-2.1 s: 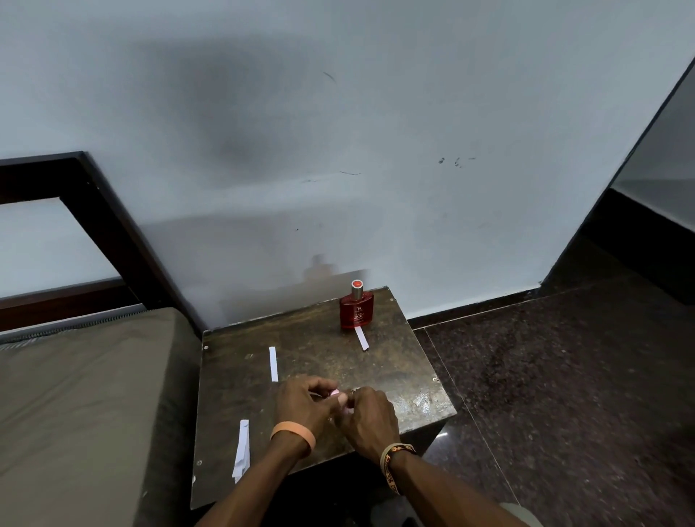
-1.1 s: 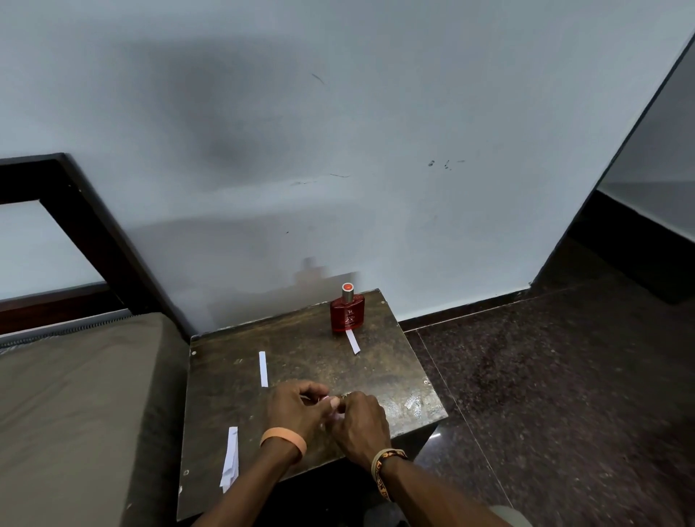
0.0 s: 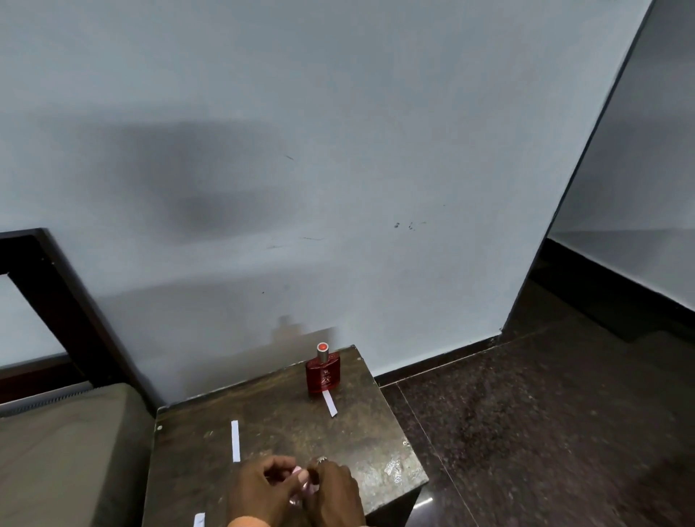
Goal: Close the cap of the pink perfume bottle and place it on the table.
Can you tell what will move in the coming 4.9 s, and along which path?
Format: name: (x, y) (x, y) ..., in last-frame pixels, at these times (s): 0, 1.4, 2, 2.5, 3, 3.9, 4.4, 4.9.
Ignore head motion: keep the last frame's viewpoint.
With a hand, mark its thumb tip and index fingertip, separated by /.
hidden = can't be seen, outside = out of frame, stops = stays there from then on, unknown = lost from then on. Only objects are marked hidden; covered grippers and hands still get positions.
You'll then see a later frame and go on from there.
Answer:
pink perfume bottle: (302, 481) (298, 483) (306, 481) (297, 487) (295, 491) (272, 469) (256, 433) (250, 415)
left hand: (307, 483)/(299, 472) (308, 492)/(301, 478) (296, 479)/(298, 472) (297, 491)/(300, 469) (304, 497)/(304, 489) (268, 480)/(268, 458) (250, 416)/(246, 415) (242, 402)/(244, 399)
right hand: (304, 472)/(307, 467) (300, 483)/(300, 485) (297, 492)/(303, 488) (289, 498)/(288, 497) (283, 508)/(290, 494) (273, 479)/(279, 442) (257, 432)/(256, 405) (250, 416)/(259, 389)

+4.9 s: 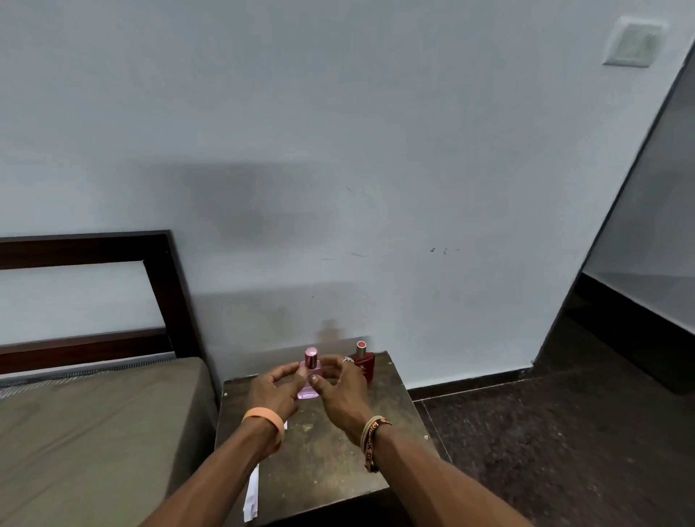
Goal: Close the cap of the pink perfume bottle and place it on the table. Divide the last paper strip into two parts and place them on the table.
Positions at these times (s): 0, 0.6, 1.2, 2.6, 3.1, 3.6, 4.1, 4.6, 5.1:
pink perfume bottle: (311, 376) (294, 381) (286, 380) (284, 383) stops
left hand: (306, 365)/(306, 365) (290, 378)/(290, 372) (282, 377)/(280, 372) (280, 379)/(277, 376) (277, 379)/(274, 376) (259, 390)/(265, 382) (269, 400)/(277, 395) (253, 460)/(256, 458) (238, 490)/(241, 482)
right hand: (310, 377)/(316, 360) (295, 381)/(298, 370) (287, 380)/(289, 370) (284, 384)/(285, 375) (284, 389)/(286, 376) (299, 390)/(305, 370) (308, 393)/(311, 376) (284, 450)/(287, 436) (261, 486)/(251, 497)

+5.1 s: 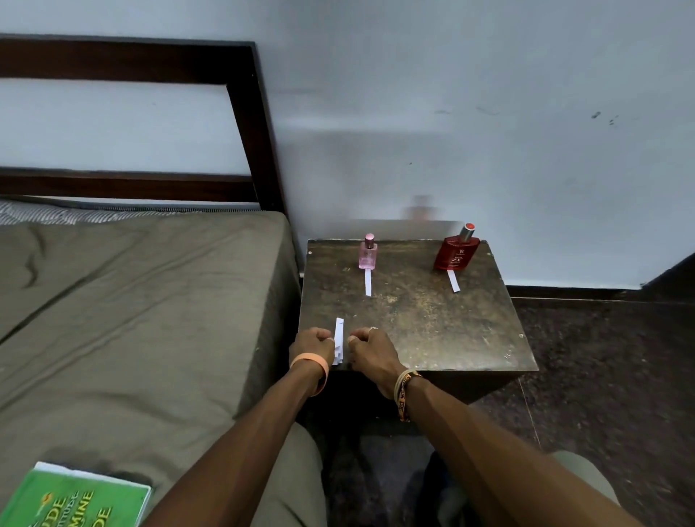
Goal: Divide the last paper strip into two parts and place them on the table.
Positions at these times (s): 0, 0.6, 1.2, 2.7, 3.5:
layered white paper strip: (339, 341) (338, 335) (443, 286) (511, 329) (503, 333)
left hand: (328, 340)/(329, 333) (343, 346)/(336, 333) (447, 308)/(442, 284) (512, 344)/(518, 327) (508, 346)/(511, 335)
right hand: (351, 342)/(341, 349) (347, 337)/(335, 335) (449, 291)/(447, 287) (520, 334)/(519, 329) (518, 333)/(512, 330)

